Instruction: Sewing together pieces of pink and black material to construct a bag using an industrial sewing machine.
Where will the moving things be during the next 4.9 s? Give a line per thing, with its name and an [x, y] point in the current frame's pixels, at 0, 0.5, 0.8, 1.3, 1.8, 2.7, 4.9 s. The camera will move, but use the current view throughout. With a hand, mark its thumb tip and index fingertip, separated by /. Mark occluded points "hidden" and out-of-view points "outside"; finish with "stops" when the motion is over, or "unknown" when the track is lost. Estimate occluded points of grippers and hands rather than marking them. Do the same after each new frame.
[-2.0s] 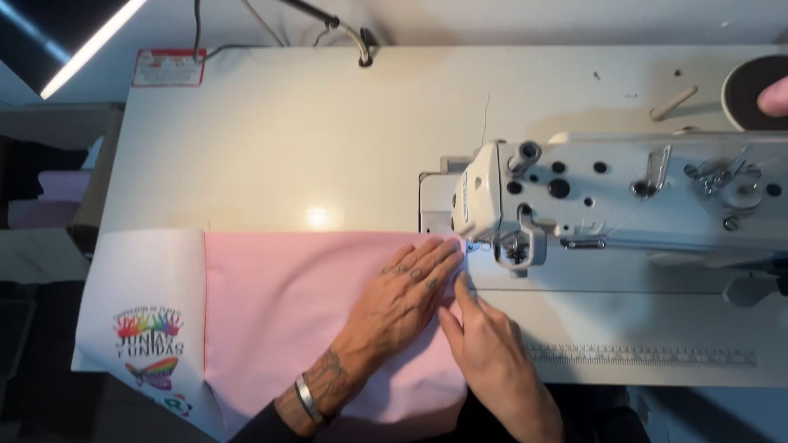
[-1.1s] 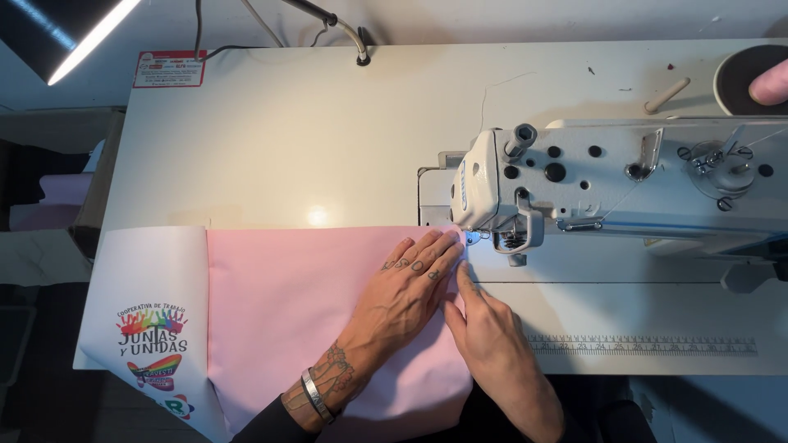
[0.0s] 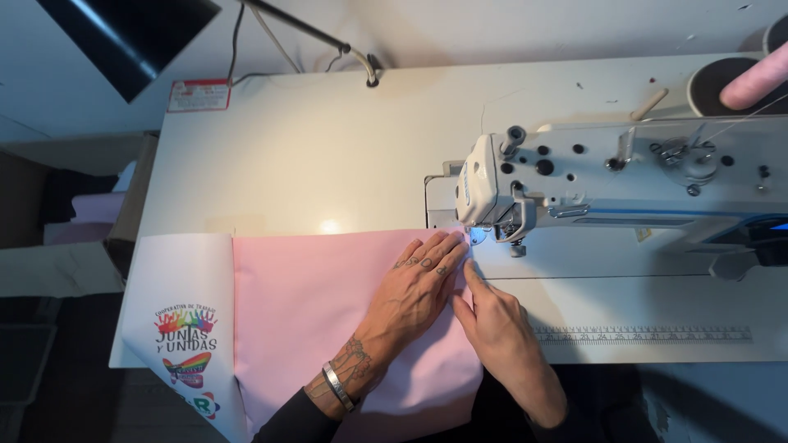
pink and black bag fabric with printed white panel: [320, 335] [328, 345] [328, 373] [338, 393] [342, 402] [354, 367] hidden
left hand: [454, 279]/[463, 243] [453, 279]/[466, 246] [452, 279]/[463, 252] [458, 288]/[475, 263] [456, 294]/[473, 272] [465, 281]/[477, 260] unknown
right hand: [456, 300]/[469, 259] [478, 342]/[483, 328] [476, 377]/[467, 374] outside outside [499, 426]/[486, 417] [521, 355]/[504, 351]

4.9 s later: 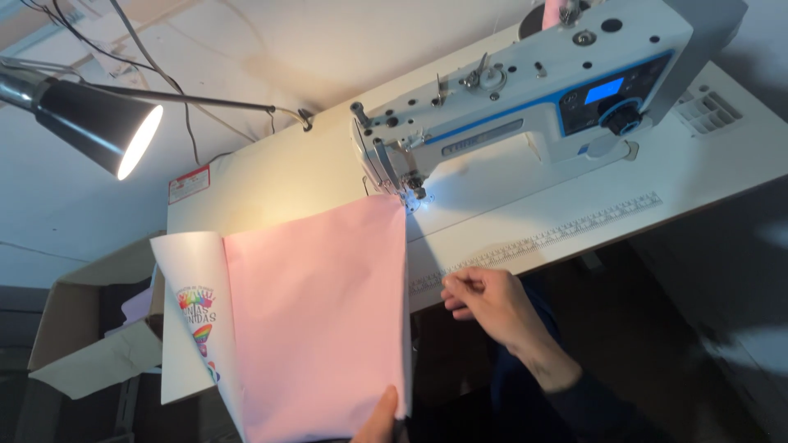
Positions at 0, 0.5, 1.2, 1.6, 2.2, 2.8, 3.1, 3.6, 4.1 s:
pink and black bag fabric with printed white panel: hidden [319, 327] [326, 332] [322, 328] [312, 317] [310, 313] [308, 317] [308, 313] [307, 303]
right hand: [450, 282]/[444, 288] [413, 229]/[416, 234] [406, 238]/[414, 242] [407, 234]/[416, 235] [401, 244]/[407, 234] [400, 257]/[395, 236] [399, 256]/[393, 235] [398, 252]/[392, 231] [396, 245]/[391, 224]

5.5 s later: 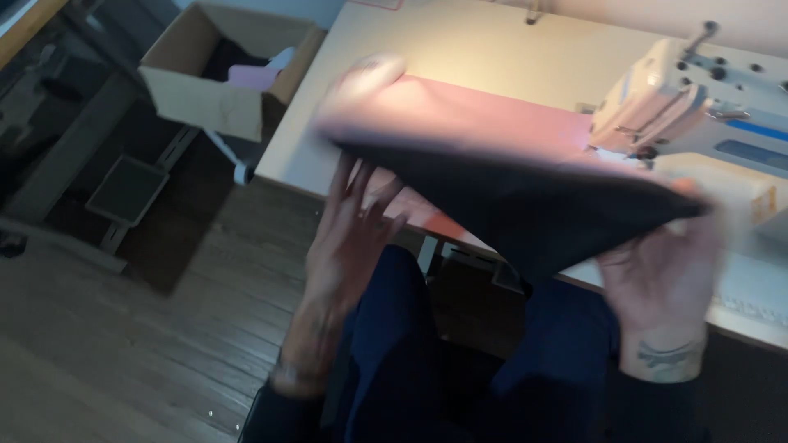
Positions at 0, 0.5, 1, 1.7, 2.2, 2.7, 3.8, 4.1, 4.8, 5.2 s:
pink and black bag fabric with printed white panel: [492, 160] [503, 157] [457, 205] [481, 210] [480, 169] [469, 170] [456, 184] [451, 177] [455, 178] [459, 168]
black-handled scissors: hidden [404, 200] [123, 155] [463, 53] [459, 41] stops
left hand: [352, 207]/[364, 168] [372, 227]/[381, 199] [204, 203]/[221, 174] [437, 66]/[442, 54] [590, 200]/[569, 177] [559, 225]/[544, 219] [559, 174]/[583, 155] [550, 177]/[579, 161] [555, 176]/[583, 160] [543, 197]/[584, 180]
right hand: [698, 203]/[658, 192] [649, 236]/[616, 219] [552, 311]/[537, 301] [559, 336]/[528, 335] [533, 308]/[513, 322] [584, 248]/[568, 255] [574, 174]/[576, 178] [574, 178]/[587, 180] [576, 198]/[564, 206] [565, 202]/[566, 204]

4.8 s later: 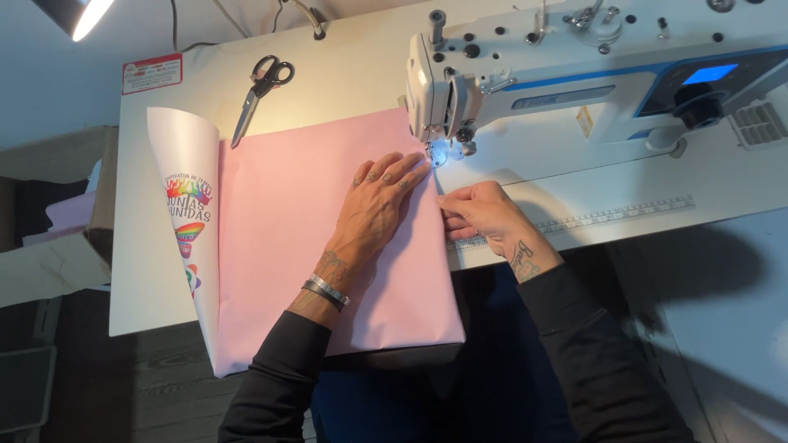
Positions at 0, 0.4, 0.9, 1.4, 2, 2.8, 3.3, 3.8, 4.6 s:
pink and black bag fabric with printed white panel: [314, 240] [311, 230] [312, 231] [306, 239] [303, 234] [306, 215] [304, 208] [311, 218] [316, 213]
left hand: [407, 190]/[424, 163] [405, 216]/[432, 185] [403, 216]/[434, 191] [404, 218]/[419, 196] [396, 215]/[418, 193] [394, 196]/[414, 179] [392, 182]/[413, 168] [423, 255]/[427, 218] [429, 301]/[426, 279]
right hand: [439, 196]/[436, 206] [433, 204]/[436, 204] [433, 217]/[445, 214] [445, 228]/[430, 207] [442, 223]/[428, 203] [441, 208]/[426, 189] [438, 199]/[424, 180] [446, 226]/[443, 206] [445, 224]/[443, 226]

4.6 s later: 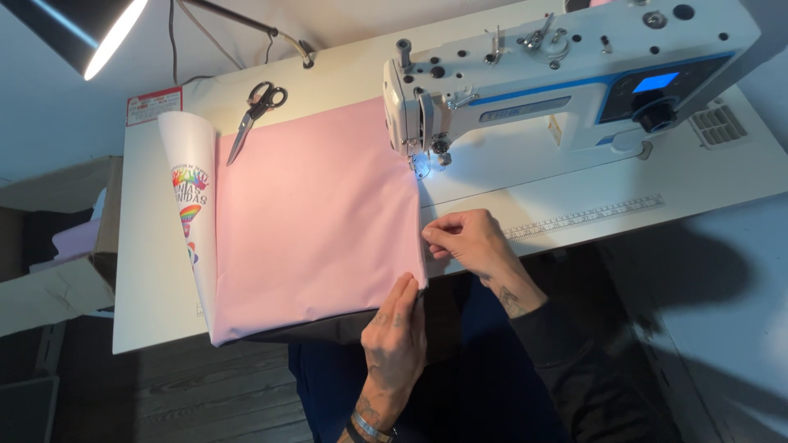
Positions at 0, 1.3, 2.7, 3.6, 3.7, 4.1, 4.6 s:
left hand: [414, 302]/[409, 281] [407, 263]/[409, 253] [389, 209]/[404, 186] [388, 229]/[414, 211] [388, 231]/[413, 216] [389, 243]/[419, 226] [431, 238]/[415, 243]
right hand: [428, 232]/[427, 234] [423, 232]/[432, 236] [415, 192]/[421, 200] [416, 227]/[426, 229] [422, 226]/[425, 230] [429, 235]/[426, 236] [429, 239]/[423, 238]

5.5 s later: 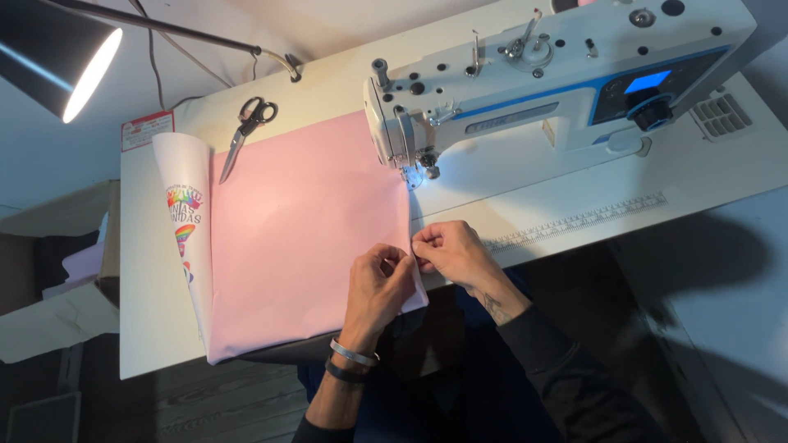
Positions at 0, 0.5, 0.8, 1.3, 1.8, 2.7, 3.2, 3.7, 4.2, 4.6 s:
pink and black bag fabric with printed white panel: [302, 234] [298, 237] [300, 242] [297, 242] [292, 238] [297, 242] [294, 248] [309, 260] [305, 219] [328, 195]
left hand: [411, 258]/[408, 268] [416, 263]/[411, 268] [416, 264]/[410, 265] [399, 258]/[407, 230] [377, 264]/[402, 237] [380, 285]/[405, 259] [386, 314]/[382, 292] [394, 282]/[384, 265] [377, 290]/[377, 253] [376, 240]/[377, 225]
right hand: [417, 246]/[415, 248] [411, 237]/[415, 245] [412, 239]/[423, 248] [414, 241]/[422, 253] [413, 247]/[421, 256] [428, 318]/[410, 308] [431, 319]/[416, 312] [410, 236]/[379, 242] [396, 246]/[365, 249] [394, 252]/[357, 256]

